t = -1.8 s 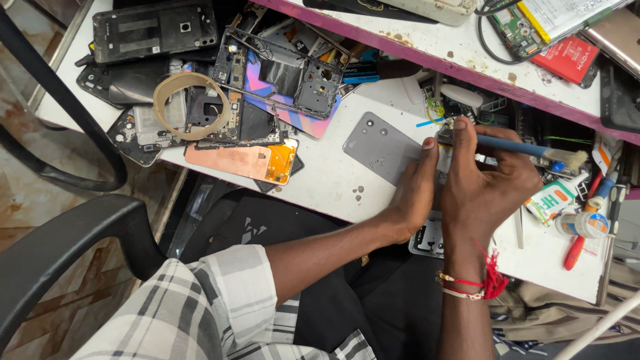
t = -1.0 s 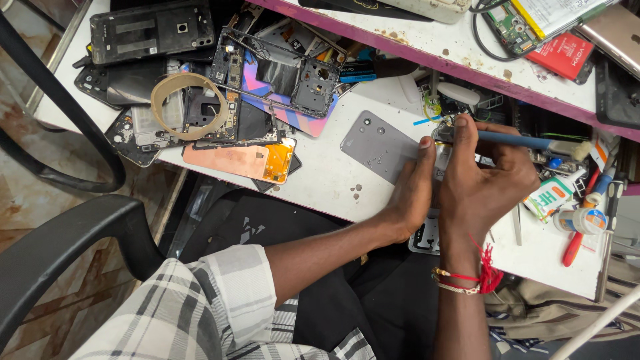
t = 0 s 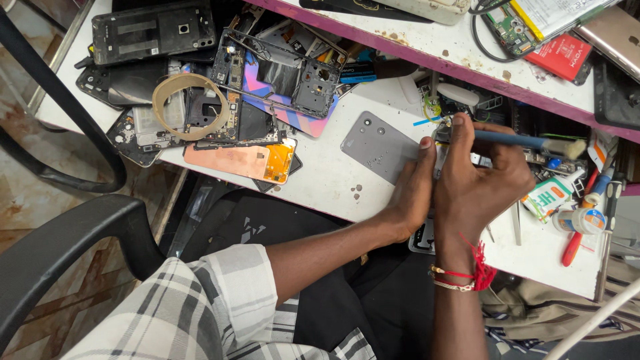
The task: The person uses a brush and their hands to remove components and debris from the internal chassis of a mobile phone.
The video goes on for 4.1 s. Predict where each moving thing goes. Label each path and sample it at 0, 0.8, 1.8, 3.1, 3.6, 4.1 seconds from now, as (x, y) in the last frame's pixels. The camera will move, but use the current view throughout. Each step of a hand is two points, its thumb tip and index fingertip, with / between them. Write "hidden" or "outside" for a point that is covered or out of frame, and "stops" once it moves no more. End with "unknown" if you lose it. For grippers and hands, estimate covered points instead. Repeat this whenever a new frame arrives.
opened phone chassis with battery: (434, 195) (442, 193) (444, 195) (447, 198) (445, 204) (448, 204)
blue-handled brush: (513, 140) (518, 134) (526, 140) (540, 188) (515, 167) (527, 169)
left hand: (425, 139)/(455, 160) (427, 139)/(438, 147) (430, 141)/(445, 155) (432, 140)/(478, 167) (435, 146)/(449, 164) (435, 149)/(441, 167)
right hand: (463, 116)/(468, 129) (467, 114)/(468, 127) (475, 124)/(476, 130) (514, 158)/(508, 156) (486, 147)/(482, 151) (491, 142)/(487, 146)

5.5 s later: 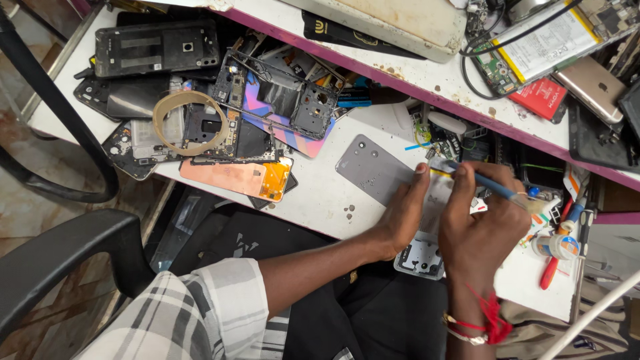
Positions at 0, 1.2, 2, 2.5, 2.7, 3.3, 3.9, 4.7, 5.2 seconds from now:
blue-handled brush: (492, 185) (545, 192) (533, 213) (497, 292) (500, 284) (480, 314) (465, 317) (446, 318) (431, 315)
left hand: (419, 164)/(428, 175) (421, 164)/(467, 190) (422, 167)/(460, 198) (423, 171)/(462, 197) (424, 170)/(462, 200) (425, 173)/(463, 199) (424, 173)/(462, 200) (427, 175)/(465, 204) (425, 175)/(461, 208)
right hand: (466, 169)/(470, 174) (514, 171)/(508, 189) (500, 191)/(497, 200) (478, 263)/(466, 273) (481, 256)/(470, 261) (467, 290)/(460, 294) (458, 287)/(440, 308) (444, 282)/(429, 299) (423, 274)/(404, 289)

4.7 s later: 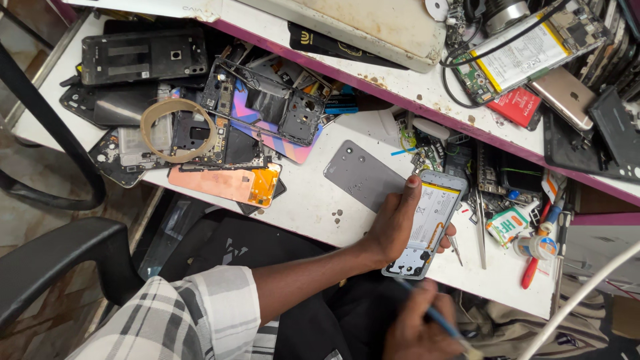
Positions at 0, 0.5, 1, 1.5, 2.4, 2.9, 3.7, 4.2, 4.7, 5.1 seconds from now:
blue-handled brush: (436, 317) (421, 315) (416, 313) (425, 306) (445, 323) (458, 321) (455, 306) (477, 221) (477, 218) (463, 217)
left hand: (413, 178)/(451, 205) (411, 178)/(447, 209) (410, 173)/(447, 201) (414, 175)/(450, 205) (418, 178)/(453, 208) (413, 170)/(463, 199) (418, 162)/(465, 199) (416, 163)/(454, 192) (422, 171)/(465, 178) (416, 171)/(456, 179)
right hand: (433, 282)/(419, 299) (412, 274)/(395, 290) (406, 278)/(394, 289) (407, 277)/(394, 282) (431, 294)/(427, 294) (451, 294)/(452, 286) (456, 299)/(438, 285) (463, 193)/(455, 184) (460, 190)/(446, 191) (443, 194)/(431, 196)

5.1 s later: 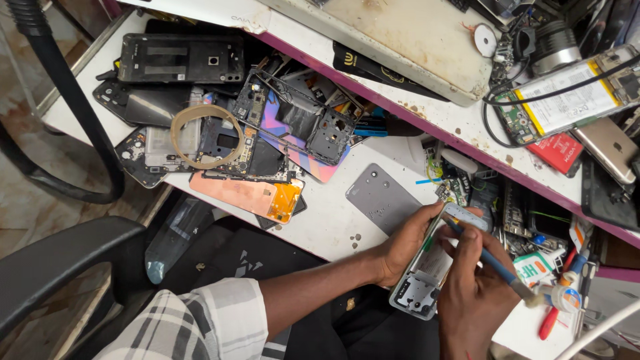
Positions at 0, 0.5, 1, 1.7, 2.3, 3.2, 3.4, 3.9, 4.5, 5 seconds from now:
blue-handled brush: (490, 260) (490, 246) (488, 247) (495, 253) (499, 252) (507, 244) (501, 245) (497, 247) (550, 259) (548, 249)
left hand: (442, 202)/(482, 215) (442, 200)/(469, 223) (438, 198)/(479, 209) (438, 199)/(478, 212) (438, 200)/(475, 211) (440, 198)/(472, 226) (438, 200)/(474, 212) (439, 199)/(477, 222) (443, 203)/(482, 218) (442, 203)/(477, 239)
right hand: (472, 233)/(457, 232) (474, 222)/(467, 211) (473, 223)/(463, 213) (475, 218)/(461, 209) (477, 220)/(461, 210) (487, 215)/(466, 211) (483, 217)/(469, 209) (481, 227)/(471, 222) (531, 248)/(489, 269) (533, 228)/(494, 220)

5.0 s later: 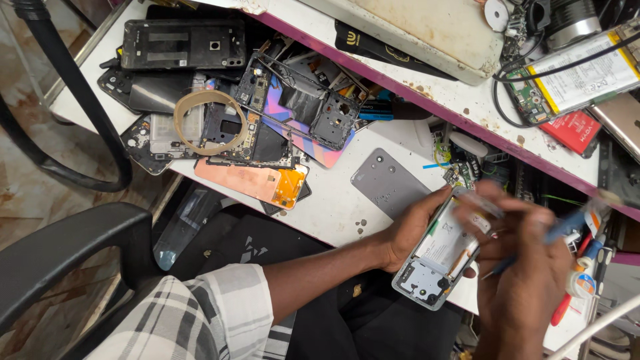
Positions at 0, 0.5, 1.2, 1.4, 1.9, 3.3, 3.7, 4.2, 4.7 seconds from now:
opened phone chassis with battery: (446, 248) (446, 246) (447, 246) (446, 244) (440, 244) (442, 248) (434, 247) stops
blue-handled brush: (555, 232) (546, 263) (535, 274) (537, 268) (519, 235) (547, 239) (507, 222) (514, 231) (523, 233)
left hand: (446, 188)/(482, 224) (447, 178)/(493, 203) (448, 184)/(486, 204) (445, 184)/(485, 201) (444, 188)/(467, 207) (441, 187)/(479, 206) (443, 186)/(467, 209) stops
right hand: (539, 211)/(499, 203) (553, 233)/(502, 234) (529, 251)/(512, 238) (510, 234)/(506, 227) (493, 203)/(486, 202) (513, 207)/(498, 210) (483, 196)/(474, 197) (484, 198)/(473, 200) (499, 202)/(486, 201)

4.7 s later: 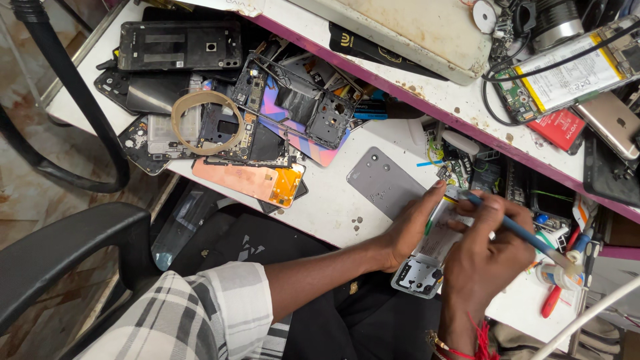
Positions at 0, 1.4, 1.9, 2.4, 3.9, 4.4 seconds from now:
blue-handled brush: (518, 229) (559, 262) (546, 240) (537, 253) (490, 321) (523, 272)
left hand: (437, 181)/(465, 204) (428, 177)/(477, 213) (431, 176)/(480, 210) (429, 175)/(477, 209) (439, 180)/(477, 214) (440, 185)/(430, 226)
right hand: (494, 199)/(482, 198) (556, 238)/(525, 226) (515, 209)/(506, 206) (504, 224)/(498, 222) (469, 292)/(467, 287) (494, 247)/(492, 245)

